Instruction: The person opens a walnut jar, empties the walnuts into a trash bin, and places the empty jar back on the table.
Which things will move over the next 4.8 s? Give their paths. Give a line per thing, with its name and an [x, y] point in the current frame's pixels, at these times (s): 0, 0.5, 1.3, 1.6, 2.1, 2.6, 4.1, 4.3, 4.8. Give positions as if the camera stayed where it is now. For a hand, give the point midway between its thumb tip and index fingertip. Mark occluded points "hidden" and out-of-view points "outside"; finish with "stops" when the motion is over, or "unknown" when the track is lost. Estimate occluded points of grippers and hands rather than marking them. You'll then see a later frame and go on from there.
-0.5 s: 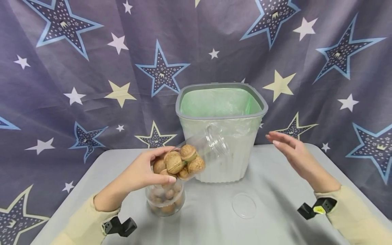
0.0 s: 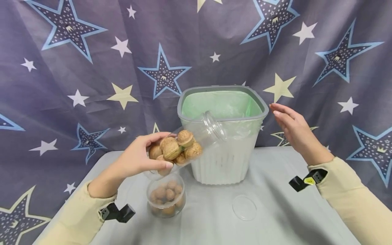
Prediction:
tall clear plastic jar: [185, 145] [176, 127] [171, 100] [173, 93] [175, 89] [179, 88] [188, 85] stops
bunch of light brown walnuts: [175, 149] [168, 129] [163, 104] [165, 96] [167, 91] [172, 91] [182, 87] [188, 89] [185, 90]
left hand: [171, 150] [164, 130] [159, 105] [159, 97] [163, 92] [167, 91] [174, 86] stops
right hand: [267, 109] [262, 101] [257, 99] stops

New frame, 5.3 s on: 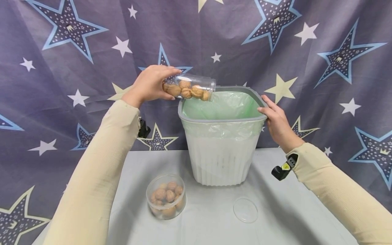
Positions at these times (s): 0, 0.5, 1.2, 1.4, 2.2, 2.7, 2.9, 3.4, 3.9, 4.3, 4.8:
tall clear plastic jar: [189, 87] [187, 86] [189, 88] [191, 88] [191, 85] [191, 83] [190, 84] [189, 81] [184, 71] [181, 71] [164, 85]
left hand: [173, 87] [172, 85] [174, 85] [175, 85] [174, 84] [174, 82] [173, 82] [173, 81] [168, 81] [169, 84] [160, 96]

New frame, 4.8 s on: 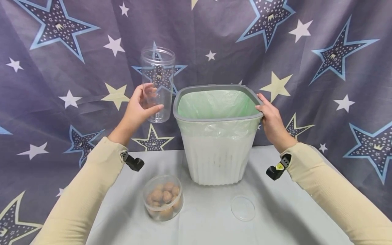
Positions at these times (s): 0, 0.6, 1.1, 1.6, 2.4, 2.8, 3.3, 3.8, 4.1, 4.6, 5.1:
tall clear plastic jar: [158, 84] [154, 107] [155, 123] [156, 138] [159, 152] stops
left hand: [154, 96] [153, 115] [153, 131] [153, 144] [156, 157] [156, 159] [149, 162] [143, 169] [141, 173] [144, 180] [148, 184]
right hand: [253, 101] [253, 101] [254, 101] [254, 101] [254, 101] [254, 101] [254, 100] [259, 107] [263, 123] [242, 163] [205, 190]

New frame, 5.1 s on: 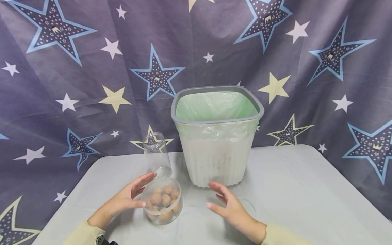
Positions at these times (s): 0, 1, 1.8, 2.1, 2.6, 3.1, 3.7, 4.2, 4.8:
round lidded plastic container of walnuts: [162, 201] [162, 200] [161, 200] [163, 199] [166, 197] [177, 197] [193, 198] [205, 197] [212, 196]
left hand: [147, 187] [150, 190] [150, 191] [151, 190] [155, 189] [165, 191] [181, 194] [193, 193] [197, 193]
right hand: [205, 192] [173, 200] [165, 197] [164, 197] [169, 194] [181, 196] [198, 196] [211, 195] [220, 196]

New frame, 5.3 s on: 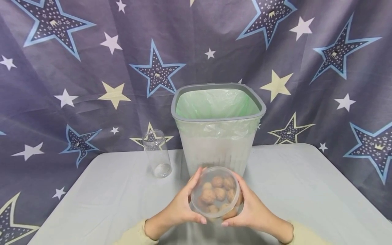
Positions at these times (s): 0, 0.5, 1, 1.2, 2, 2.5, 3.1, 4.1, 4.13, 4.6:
round lidded plastic container of walnuts: [216, 194] [221, 193] [217, 195] [216, 193] [217, 192] [213, 192] [214, 190] [216, 186] stops
left hand: [200, 190] [199, 187] [197, 186] [197, 185] [201, 186] [198, 187] [200, 184] [203, 183] stops
right hand: [221, 194] [225, 193] [222, 193] [220, 192] [222, 189] [221, 190] [217, 187] [218, 185] stops

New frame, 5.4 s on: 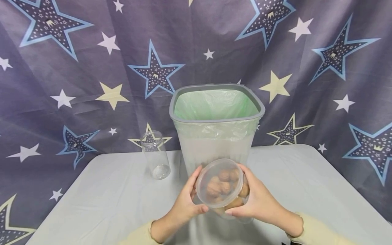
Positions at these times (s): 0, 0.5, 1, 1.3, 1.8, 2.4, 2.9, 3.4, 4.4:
round lidded plastic container of walnuts: [222, 188] [219, 197] [216, 202] [216, 202] [216, 201] [217, 191] [217, 189] [218, 185] [216, 212]
left hand: [199, 181] [196, 184] [199, 191] [199, 192] [202, 194] [203, 190] [205, 188] [203, 185] [198, 196]
right hand: [224, 186] [223, 193] [221, 197] [221, 198] [221, 197] [221, 191] [219, 191] [222, 187] [222, 205]

